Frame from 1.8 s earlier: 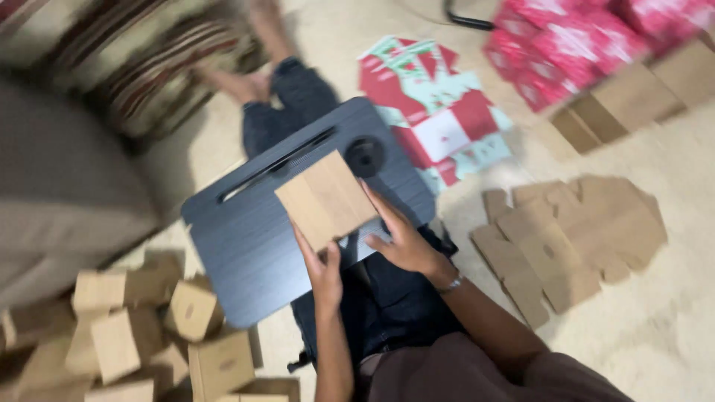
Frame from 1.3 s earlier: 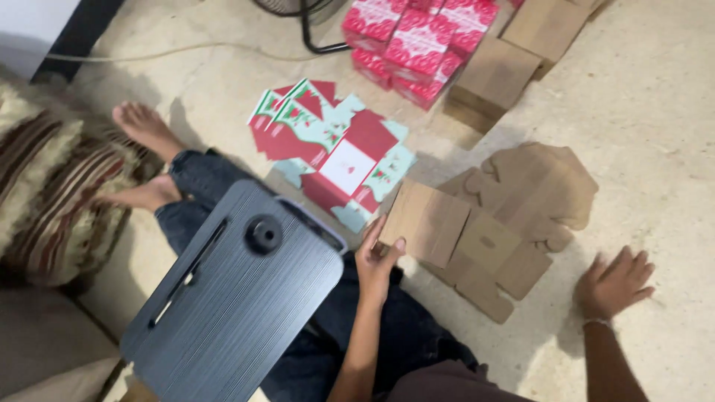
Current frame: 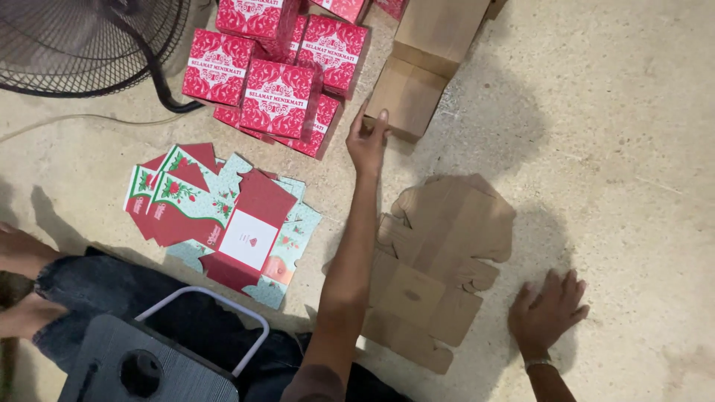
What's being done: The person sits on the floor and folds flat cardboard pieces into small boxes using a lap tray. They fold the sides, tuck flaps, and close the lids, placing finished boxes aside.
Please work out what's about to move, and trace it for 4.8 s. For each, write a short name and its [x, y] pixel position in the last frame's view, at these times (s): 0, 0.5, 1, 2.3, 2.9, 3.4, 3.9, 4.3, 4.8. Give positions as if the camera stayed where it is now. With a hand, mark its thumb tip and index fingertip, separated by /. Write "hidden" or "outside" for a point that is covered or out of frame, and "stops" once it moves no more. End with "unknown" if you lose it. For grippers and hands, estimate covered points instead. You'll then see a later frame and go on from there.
brown die-cut cardboard box blank: [430, 268] [430, 268] [431, 262] [435, 277] [405, 283] outside outside outside outside
left hand: [384, 114]/[366, 102] [404, 214]/[386, 182] [439, 218]/[420, 178] [412, 198]/[414, 209] [395, 232]/[393, 248] outside outside outside outside

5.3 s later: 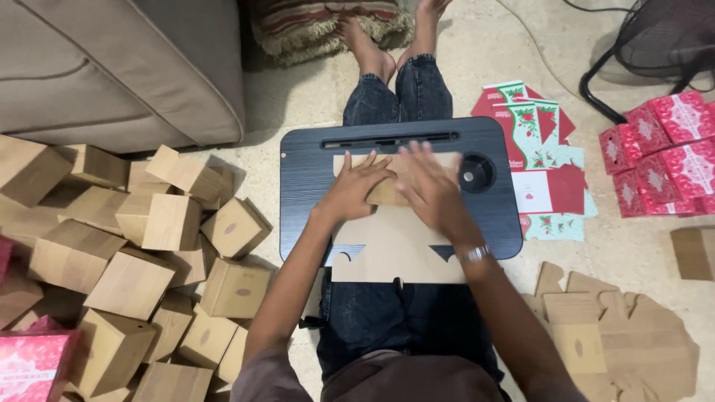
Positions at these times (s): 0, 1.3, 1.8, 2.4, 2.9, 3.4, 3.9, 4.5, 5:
brown die-cut cardboard box blank: [397, 221] [407, 229] [405, 231] [391, 194] [398, 187] [358, 174] [369, 217] [373, 218] [384, 248]
left hand: [374, 206]/[396, 177] [379, 273]/[406, 248] [383, 265]/[399, 246] [394, 271]/[395, 240] [392, 242]/[386, 210] [391, 251]/[388, 248] [430, 268]/[435, 241] [394, 168]/[391, 133] [386, 190]/[386, 169]
right hand: [398, 190]/[403, 155] [383, 216]/[386, 185] [494, 229]/[482, 207] [411, 275]/[405, 261] [406, 244]/[400, 209] [447, 228]/[451, 215] [445, 193]/[435, 189] [416, 222]/[422, 188] [397, 205]/[435, 164]

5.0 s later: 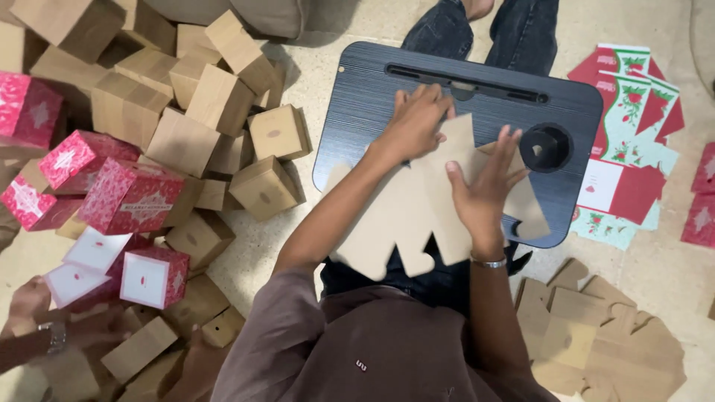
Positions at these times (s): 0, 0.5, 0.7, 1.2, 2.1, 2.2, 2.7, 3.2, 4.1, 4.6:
brown die-cut cardboard box blank: [419, 201] [416, 192] [394, 167] [407, 183] [426, 162] [424, 164] [425, 164] [420, 160] [429, 165] [436, 160]
left hand: [442, 141]/[450, 118] [429, 161]/[448, 155] [438, 157]/[452, 145] [390, 161]/[421, 113] [356, 126]/[348, 79] [356, 121]/[346, 79] [354, 150]/[359, 125] [353, 206]/[357, 133] [373, 223]/[372, 157] [396, 173]/[373, 170]
right hand: [449, 162]/[509, 128] [469, 171]/[502, 137] [434, 172]/[455, 137] [413, 189]/[429, 156] [382, 153]/[412, 128] [384, 151]/[408, 128] [390, 153]/[387, 108] [361, 198]/[375, 122] [392, 242]/[382, 171] [401, 175]/[412, 127]

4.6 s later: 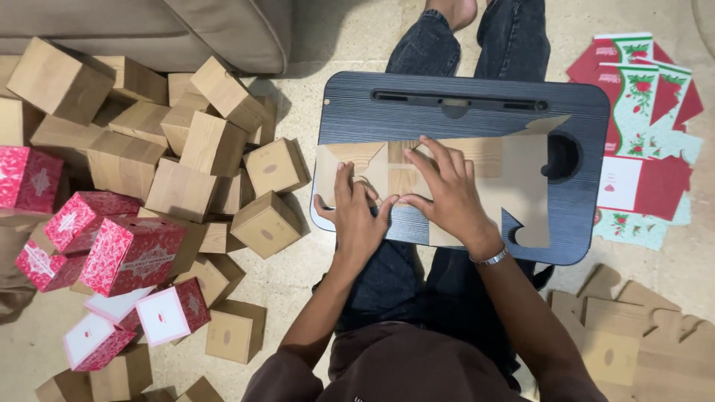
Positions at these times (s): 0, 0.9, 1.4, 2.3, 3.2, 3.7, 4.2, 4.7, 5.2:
brown die-cut cardboard box blank: [436, 182] [428, 173] [422, 166] [423, 172] [455, 194] [424, 204] [412, 203] [446, 164] [438, 174]
left hand: [396, 198]/[372, 198] [434, 207]/[412, 163] [428, 192]/[430, 174] [424, 196]/[407, 197] [452, 233]/[439, 236] [464, 230]/[447, 240] [469, 224]/[462, 225] [411, 198]/[406, 171] [402, 207]/[402, 212]
right hand: [401, 201]/[406, 151] [452, 205]/[465, 168] [462, 202]/[491, 153] [512, 246]/[510, 228] [564, 250]/[554, 245] [532, 237]/[533, 237] [479, 230]/[487, 226] [473, 225]/[473, 230] [483, 212]/[484, 225]

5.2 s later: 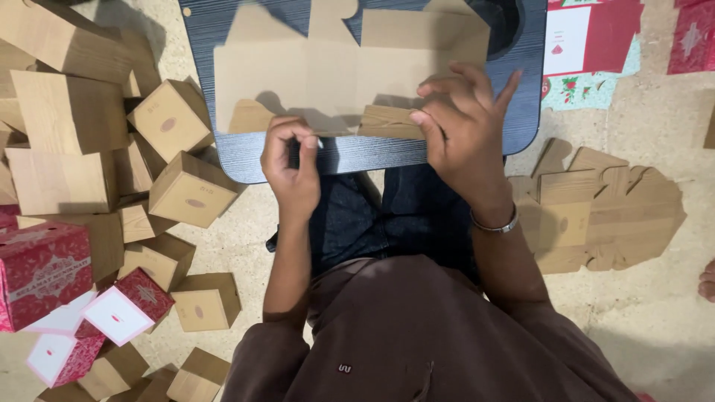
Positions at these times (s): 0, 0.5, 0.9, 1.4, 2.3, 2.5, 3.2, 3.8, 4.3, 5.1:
brown die-cut cardboard box blank: [349, 76] [331, 69] [339, 56] [348, 40] [372, 27] [360, 26] [379, 39] [378, 46] [385, 41] [363, 65]
left hand: [313, 132]/[316, 138] [361, 133]/[374, 135] [367, 143]/[370, 127] [374, 180]/[364, 150] [346, 132]/[355, 102] [341, 128]/[348, 93] [366, 157]/[362, 127] [325, 136]/[321, 144] [354, 144]/[357, 132] outside
right hand: [415, 112]/[419, 127] [389, 136]/[403, 148] [375, 142]/[375, 131] [404, 144]/[385, 141] [369, 104]/[362, 107] [362, 113]/[358, 116] [366, 117]/[366, 118] [369, 120]/[360, 118] [364, 131]/[358, 126] outside

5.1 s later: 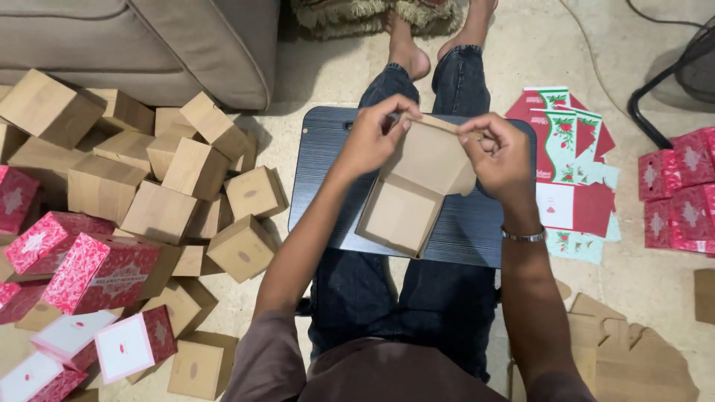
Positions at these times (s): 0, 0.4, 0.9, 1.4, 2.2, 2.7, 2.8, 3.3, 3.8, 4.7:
brown die-cut cardboard box blank: [416, 184] [423, 174] [433, 189] [423, 194] [424, 195] [420, 196] [420, 196] [412, 199] [403, 195] [481, 281]
left hand: [410, 124]/[421, 115] [402, 133]/[409, 113] [402, 205]/[400, 159] [401, 217]/[397, 165] [407, 230]/[405, 185] [401, 233]/[403, 187] [400, 233]/[403, 187] [404, 253]/[407, 200] [408, 241]/[416, 227] [430, 284]/[423, 229]
right hand: [463, 137]/[458, 126] [458, 135]/[468, 98] [466, 175]/[471, 152] [462, 175]/[463, 163] [458, 168]/[458, 166] [461, 172]/[460, 168] [460, 175]/[460, 170] [447, 212]/[451, 186] [424, 223]/[416, 208] [496, 318]/[522, 289]

